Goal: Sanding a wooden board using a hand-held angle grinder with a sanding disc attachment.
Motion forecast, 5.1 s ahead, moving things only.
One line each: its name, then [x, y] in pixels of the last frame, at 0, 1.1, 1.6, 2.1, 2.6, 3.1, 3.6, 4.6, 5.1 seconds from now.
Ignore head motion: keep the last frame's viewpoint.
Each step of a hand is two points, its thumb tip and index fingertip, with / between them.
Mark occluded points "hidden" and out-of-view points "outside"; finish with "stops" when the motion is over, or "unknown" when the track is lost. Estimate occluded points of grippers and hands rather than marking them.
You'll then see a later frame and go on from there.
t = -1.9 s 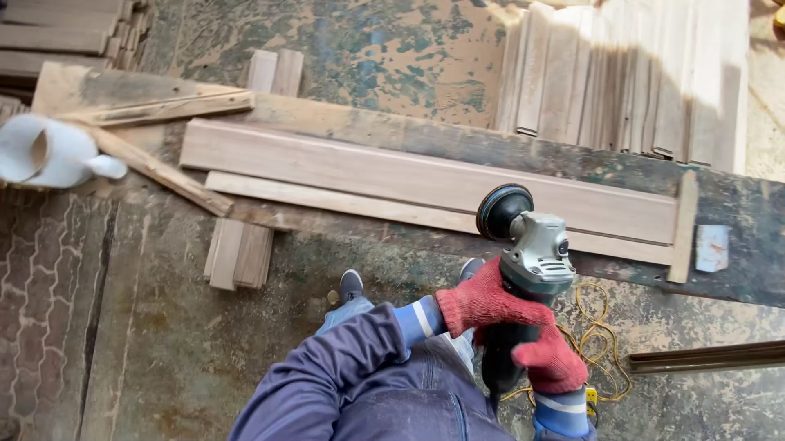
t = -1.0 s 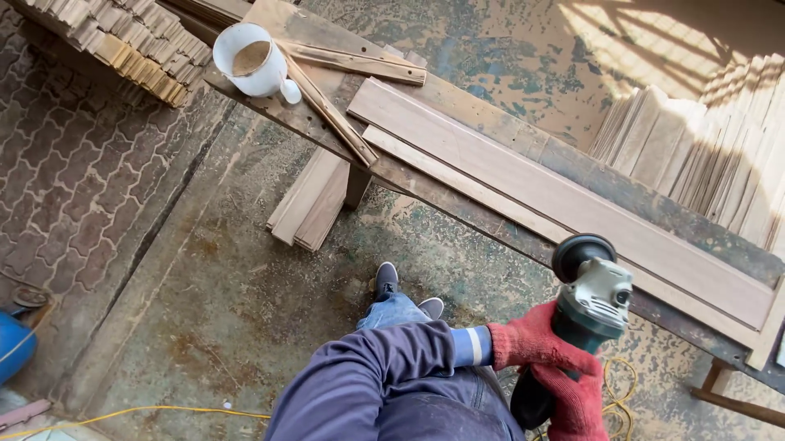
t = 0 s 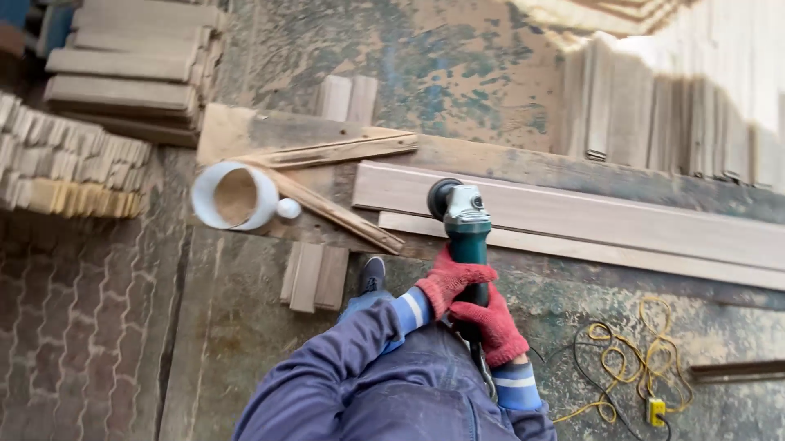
teal angle grinder with sanding disc: [467, 239] [494, 235] [463, 220] [419, 203] [403, 205] [483, 232] [404, 209] [392, 216] [515, 233]
left hand: [488, 274]/[477, 253] [505, 264]/[501, 246] [476, 249]/[470, 229] [445, 228]/[430, 213] [431, 224]/[419, 217] [497, 260]/[489, 245] [422, 216]/[426, 225] [421, 230]/[414, 233] [536, 259]/[524, 250]
right hand: [458, 309]/[461, 292] [472, 292]/[476, 283] [448, 283]/[455, 271] [408, 268]/[424, 255] [397, 269]/[413, 254] [465, 297]/[470, 282] [394, 270]/[413, 255] [382, 275]/[400, 256] [481, 287]/[498, 282]

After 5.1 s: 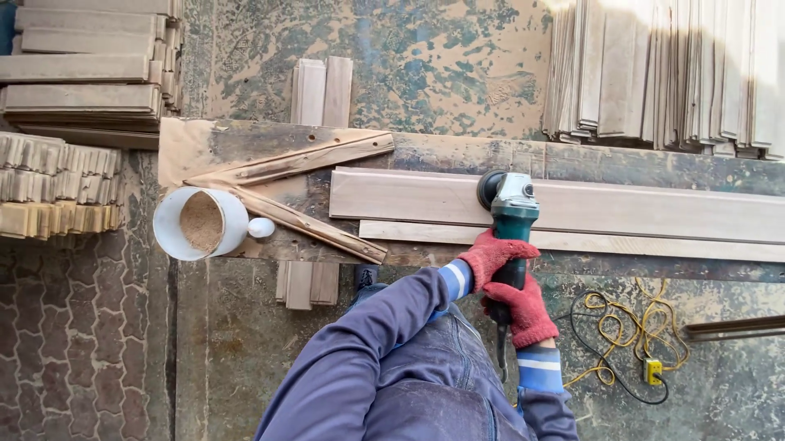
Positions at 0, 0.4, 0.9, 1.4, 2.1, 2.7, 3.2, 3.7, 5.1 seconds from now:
teal angle grinder with sanding disc: [512, 225] [516, 225] [467, 223] [422, 250] [387, 269] [369, 263] [372, 256] [447, 221] [416, 209]
wide pale wooden board: [572, 206] [572, 206] [572, 206] [522, 191] [556, 213] [554, 193] stops
left hand: [534, 251]/[521, 239] [541, 255]/[524, 240] [493, 244]/[476, 236] [446, 292]/[449, 250] [415, 294]/[411, 257] [401, 282]/[396, 256] [394, 277]/[393, 251] [478, 250]/[479, 247] [437, 232]/[432, 220]
right hand: [482, 288]/[498, 279] [488, 290]/[504, 281] [463, 292]/[473, 279] [510, 193]/[549, 162] [457, 223]/[482, 168] [424, 220]/[439, 167] [422, 215]/[453, 164] [471, 296]/[465, 280] [415, 280]/[427, 258]

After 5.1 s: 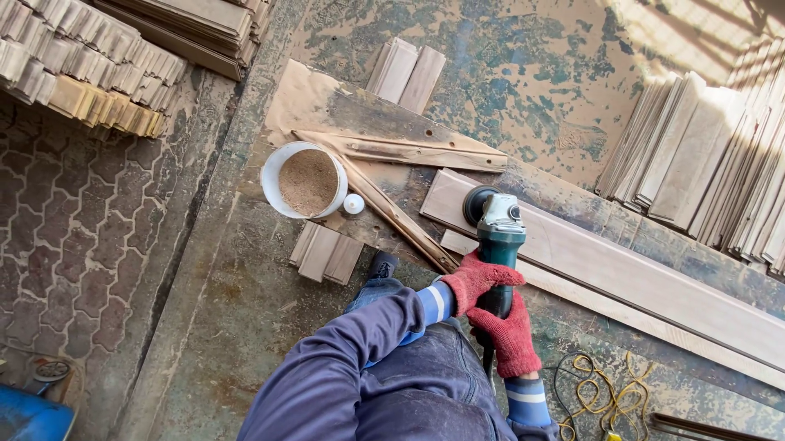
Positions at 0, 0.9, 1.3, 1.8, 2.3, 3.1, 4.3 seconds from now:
teal angle grinder with sanding disc: [498, 247] [468, 235] [509, 255] [522, 259] [487, 252] [475, 260] [513, 286]
left hand: [517, 280]/[507, 263] [488, 260]/[476, 248] [526, 289]/[511, 266] [540, 295]/[526, 273] [507, 285]/[500, 279] [494, 292]/[487, 285] [532, 320]/[522, 300]
right hand: [474, 316]/[488, 296] [441, 301]/[468, 287] [477, 317]/[500, 307] [487, 322]/[510, 313] [467, 324]/[489, 303] [457, 330]/[472, 304] [485, 348]/[502, 330]

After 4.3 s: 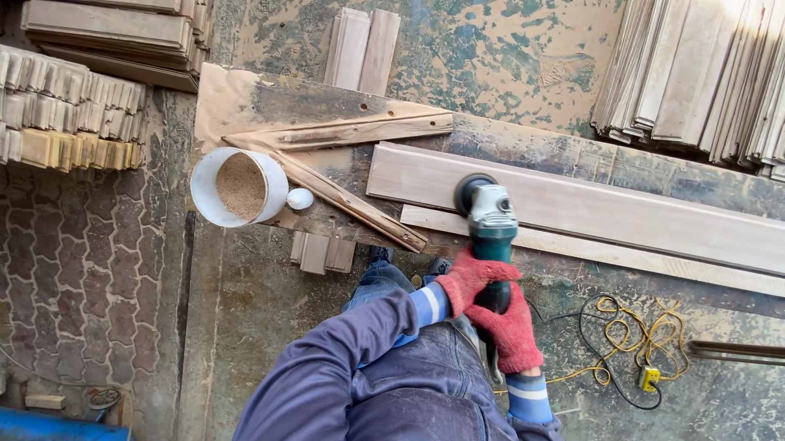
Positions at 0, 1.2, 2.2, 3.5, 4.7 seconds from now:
teal angle grinder with sanding disc: [492, 243] [453, 220] [423, 224] [400, 202] [482, 235]
left hand: [513, 275]/[504, 256] [476, 236]/[465, 226] [449, 252]/[447, 246] [440, 217]/[428, 211] [517, 259]/[487, 243]
right hand: [471, 312]/[489, 290] [430, 294]/[460, 272] [416, 298]/[434, 265] [389, 276]/[418, 236] [469, 304]/[494, 266]

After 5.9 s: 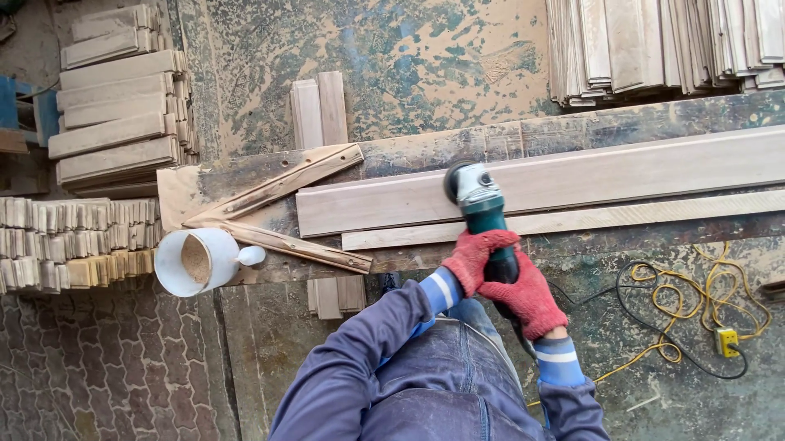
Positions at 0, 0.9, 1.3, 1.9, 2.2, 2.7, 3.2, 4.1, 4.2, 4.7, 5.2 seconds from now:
teal angle grinder with sanding disc: [485, 219] [477, 221] [527, 224] [474, 238] [520, 232] [506, 230] [491, 218] [433, 222] [441, 220] [493, 215] [415, 232]
left hand: [520, 235]/[503, 224] [511, 234]/[495, 225] [557, 243]/[539, 233] [509, 251]/[490, 242] [553, 254]/[532, 244] [546, 249]/[526, 238] [525, 237]/[508, 228] [472, 230]/[455, 229] [477, 230]/[463, 227] [526, 232]/[510, 224] [455, 242]/[446, 240]
right hand: [475, 291]/[494, 264] [469, 290]/[486, 261] [509, 295]/[531, 274] [472, 312]/[490, 277] [503, 305]/[525, 282] [496, 305]/[515, 277] [485, 294]/[502, 264] [444, 298]/[460, 259] [447, 297]/[463, 258] [487, 295]/[506, 264] [428, 306]/[443, 262]

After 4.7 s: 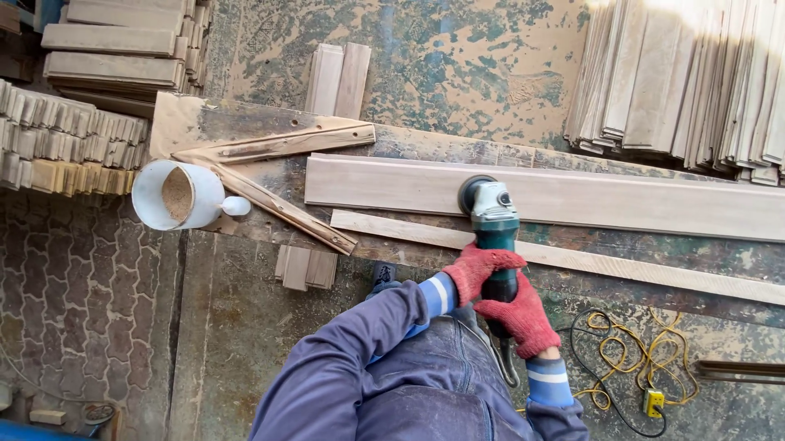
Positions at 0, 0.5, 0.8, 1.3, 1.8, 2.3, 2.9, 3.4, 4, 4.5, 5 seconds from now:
teal angle grinder with sanding disc: [495, 234] [414, 229] [433, 226] [469, 232] [435, 213] [451, 217] [366, 209] [409, 230] [436, 220] [614, 305] [671, 403]
left hand: [524, 260]/[509, 248] [450, 250]/[441, 245] [463, 248]/[456, 241] [508, 260]/[490, 247] [462, 235]/[452, 227] [478, 242]/[467, 233] [398, 220]/[395, 218] [439, 256]/[429, 249] [461, 244]/[457, 237] [641, 366]/[618, 308] [577, 193]/[573, 156]
right hand: [468, 311]/[494, 286] [408, 306]/[433, 266] [420, 297]/[445, 266] [448, 303]/[471, 279] [416, 289]/[443, 263] [427, 292]/[452, 270] [356, 280]/[383, 248] [388, 302]/[415, 273] [418, 288]/[444, 258] [551, 323]/[581, 306] [620, 400]/[641, 382]

